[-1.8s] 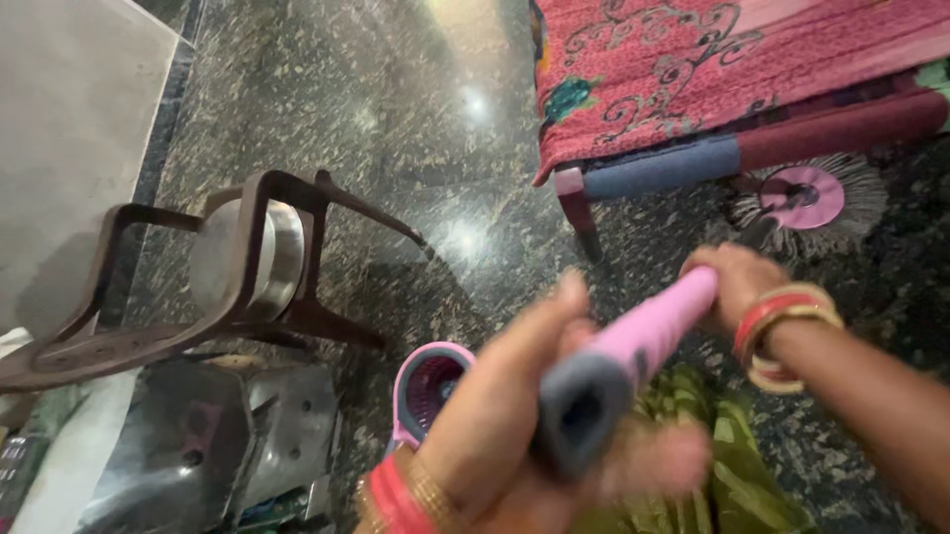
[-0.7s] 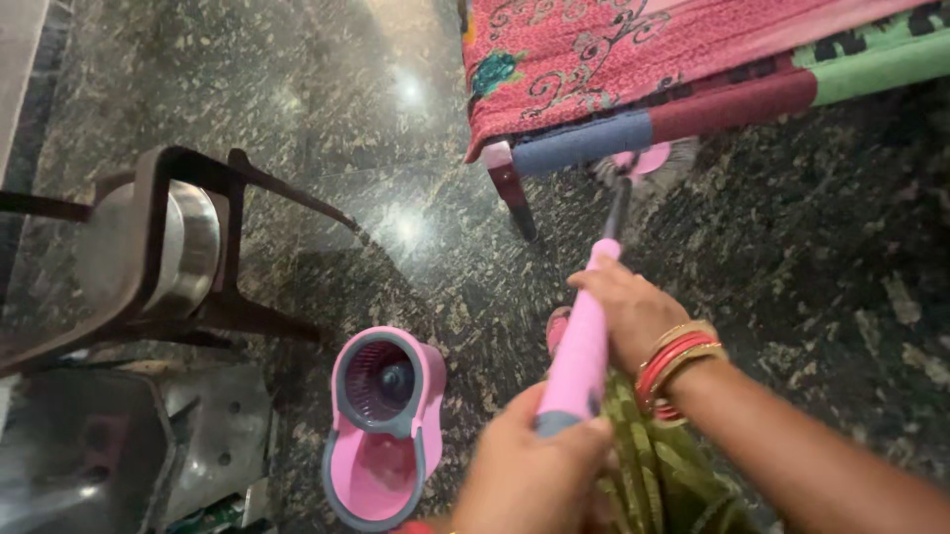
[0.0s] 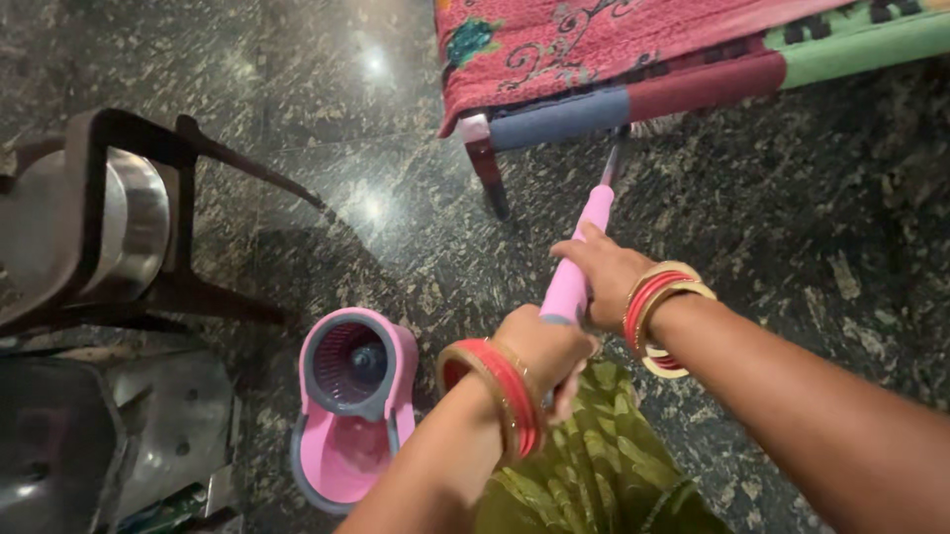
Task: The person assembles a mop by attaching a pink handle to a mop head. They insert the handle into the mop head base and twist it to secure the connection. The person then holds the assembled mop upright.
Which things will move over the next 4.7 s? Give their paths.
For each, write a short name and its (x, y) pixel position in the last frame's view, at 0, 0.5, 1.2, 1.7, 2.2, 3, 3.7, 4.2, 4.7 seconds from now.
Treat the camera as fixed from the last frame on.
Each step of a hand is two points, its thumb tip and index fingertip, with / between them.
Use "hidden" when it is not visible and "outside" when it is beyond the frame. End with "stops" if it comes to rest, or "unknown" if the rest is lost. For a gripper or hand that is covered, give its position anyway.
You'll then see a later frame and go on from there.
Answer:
pink spin mop: (592, 220) (452, 255) (380, 332) (175, 358) (287, 362) (135, 351) (353, 312) (640, 298) (669, 263)
left hand: (588, 349)/(576, 356) (386, 407)/(398, 416) (300, 443)/(327, 386) outside (153, 512)/(133, 457) outside outside/(15, 276) (468, 227)/(526, 237) outside
right hand: (590, 312)/(559, 251) (442, 364)/(410, 300) (387, 368)/(395, 325) (236, 337)/(246, 321) (334, 351)/(334, 333) (208, 370)/(254, 314) (415, 310)/(416, 295) (639, 306)/(643, 293) (616, 314)/(627, 308)

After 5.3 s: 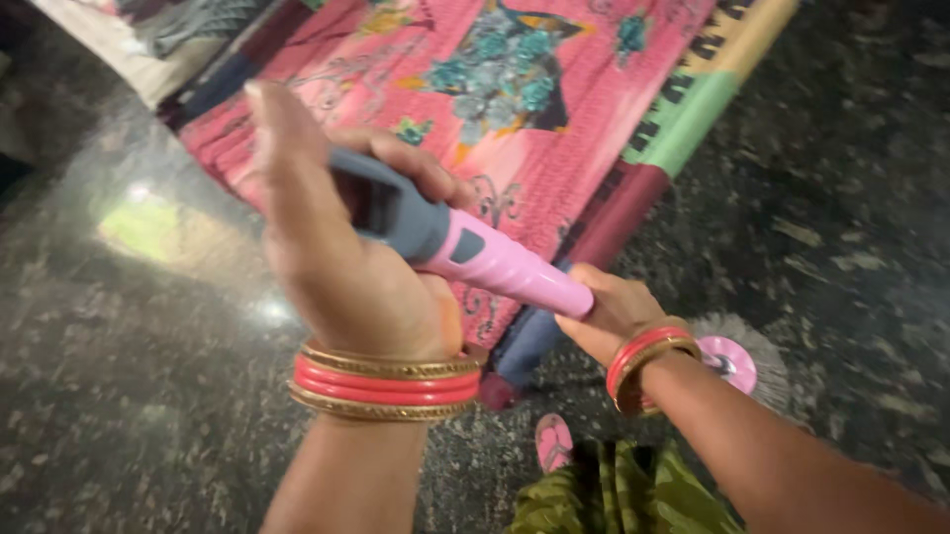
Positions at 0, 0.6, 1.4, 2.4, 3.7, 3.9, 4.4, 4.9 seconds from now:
pink spin mop: (570, 298) (635, 322) outside (910, 419) (722, 454) (568, 341) (397, 250) (573, 358)
left hand: (246, 98)/(361, 168) (314, 94)/(415, 148) outside (851, 298)/(916, 342) (694, 225)/(729, 339) (350, 5)/(462, 120) outside outside/(372, 73)
right hand: (561, 309)/(569, 297) (610, 331)/(610, 323) outside (842, 422)/(839, 405) (700, 448)/(715, 440) (573, 348)/(589, 341) (432, 262)/(444, 259) (566, 345)/(577, 339)

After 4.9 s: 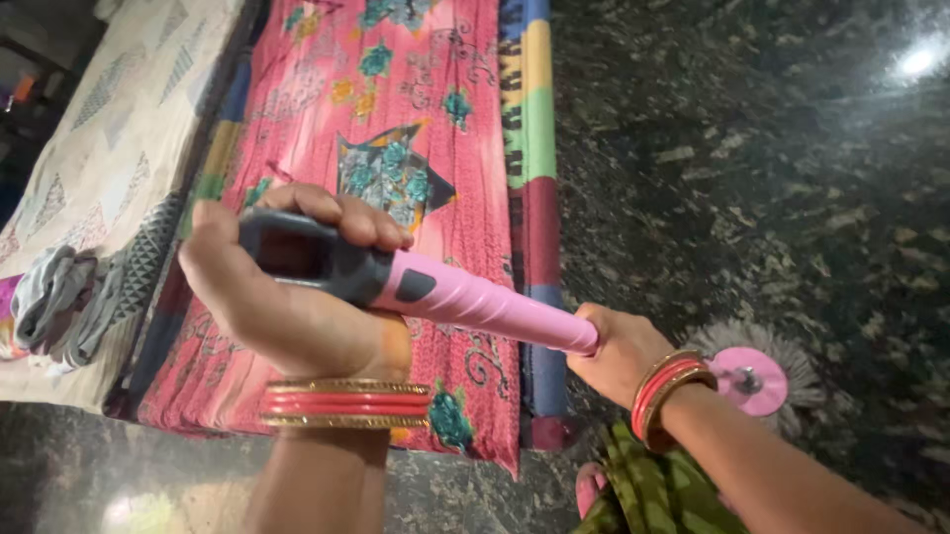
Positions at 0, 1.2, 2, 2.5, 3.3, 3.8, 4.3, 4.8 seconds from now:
pink spin mop: (576, 335) outside (703, 378) (537, 354) outside outside outside hidden
left hand: (198, 210)/(309, 223) (931, 337)/outside (500, 175)/(571, 218) (188, 29)/(366, 99) outside outside outside outside
right hand: (572, 343)/(578, 334) outside (684, 395)/(703, 380) (553, 377)/(565, 359) outside outside outside unknown

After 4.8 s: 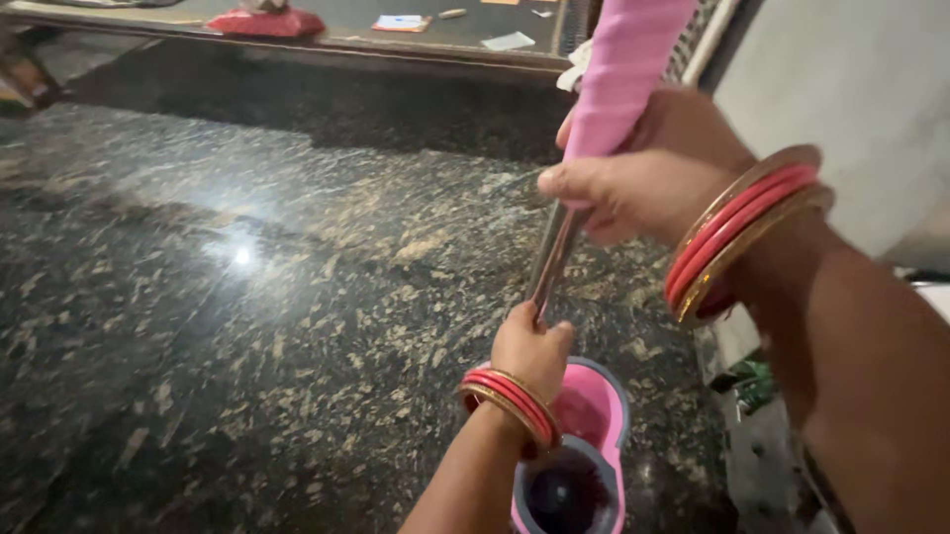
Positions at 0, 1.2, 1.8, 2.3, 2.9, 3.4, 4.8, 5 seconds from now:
pink spin mop: (570, 215) (778, 271) (706, 288) (677, 285) (681, 243) (670, 194) (692, 223) (681, 212)
left hand: (565, 325)/(548, 316) (711, 370)/(680, 330) (666, 357)/(636, 328) (677, 315)/(665, 297) (660, 311)/(653, 282) (660, 242)/(649, 240) (681, 290)/(662, 263) (684, 278)/(651, 243)
right hand: (546, 180)/(562, 159) (745, 277)/(752, 271) (688, 303)/(688, 292) (695, 310)/(672, 270) (664, 224)/(689, 208) (638, 170)/(664, 144) (685, 212)/(694, 184) (656, 201)/(675, 191)

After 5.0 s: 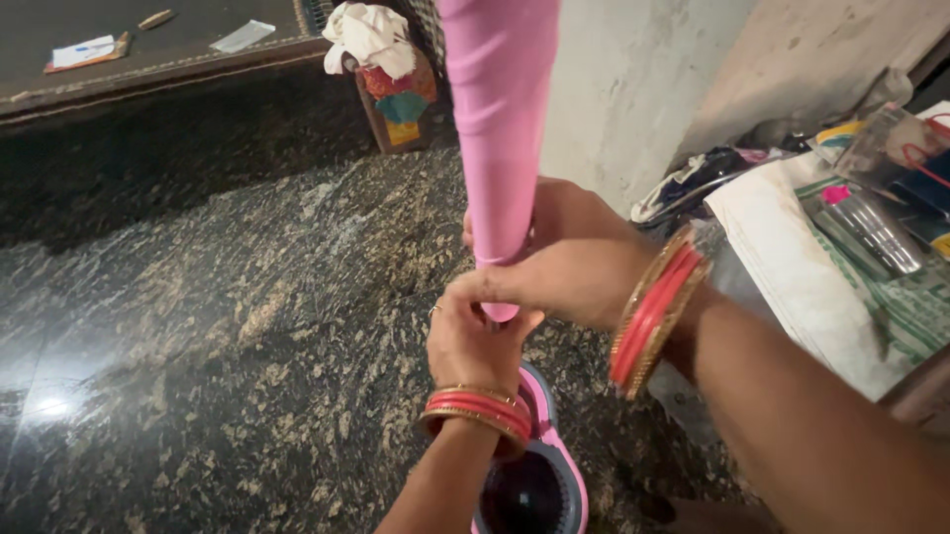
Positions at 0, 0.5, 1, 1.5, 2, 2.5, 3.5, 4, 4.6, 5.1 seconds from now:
pink spin mop: (499, 255) (509, 260) (509, 271) (519, 262) (515, 273) (506, 265) (511, 270) (505, 264) (509, 273) (513, 281)
left hand: (537, 311)/(486, 283) (533, 325)/(507, 304) (526, 330)/(496, 307) (549, 326)/(502, 310) (537, 336)/(514, 314) (530, 332)/(500, 314) (529, 331)/(507, 306) (534, 327)/(505, 307) (539, 328)/(516, 297) (524, 317)/(511, 304)
right hand: (461, 289)/(479, 249) (490, 286)/(493, 229) (476, 298)/(502, 270) (489, 292)/(463, 221) (497, 306)/(505, 277) (480, 294)/(504, 265) (497, 301)/(502, 252) (470, 298)/(489, 252) (494, 309)/(470, 253) (497, 307)/(507, 280)

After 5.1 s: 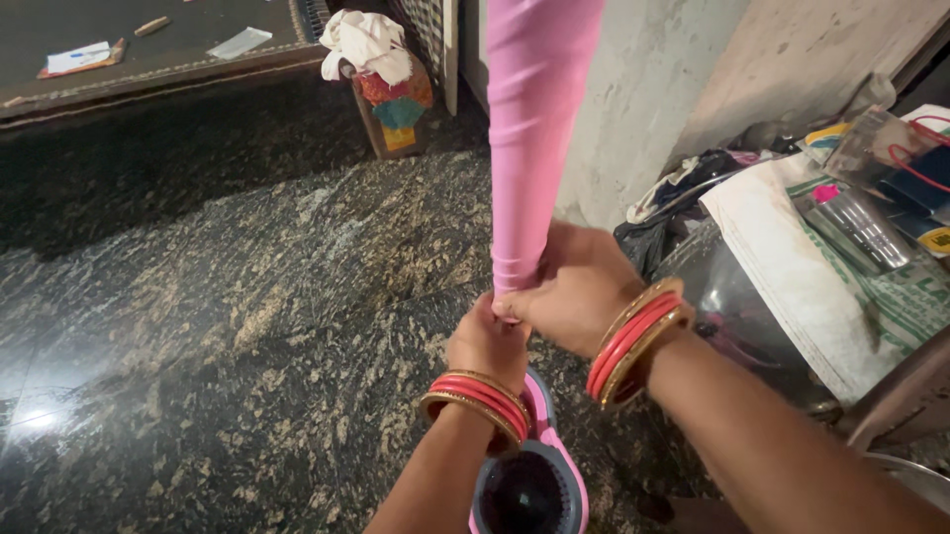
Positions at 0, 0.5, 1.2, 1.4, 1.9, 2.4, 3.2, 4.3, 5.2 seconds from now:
pink spin mop: (515, 276) (508, 267) (548, 277) (551, 275) (561, 303) outside outside (539, 391) (579, 338)
left hand: (526, 313)/(512, 300) (530, 317)/(510, 315) (544, 362)/(522, 317) (552, 346)/(538, 304) (578, 316)/(548, 328) (626, 438)/(592, 455) (613, 531)/outside (547, 462)/(545, 447) (548, 507)/(536, 468)
right hand: (501, 300)/(510, 274) (475, 293)/(506, 250) (536, 252)/(544, 215) (537, 251)/(546, 209) (550, 326)/(563, 223) unknown

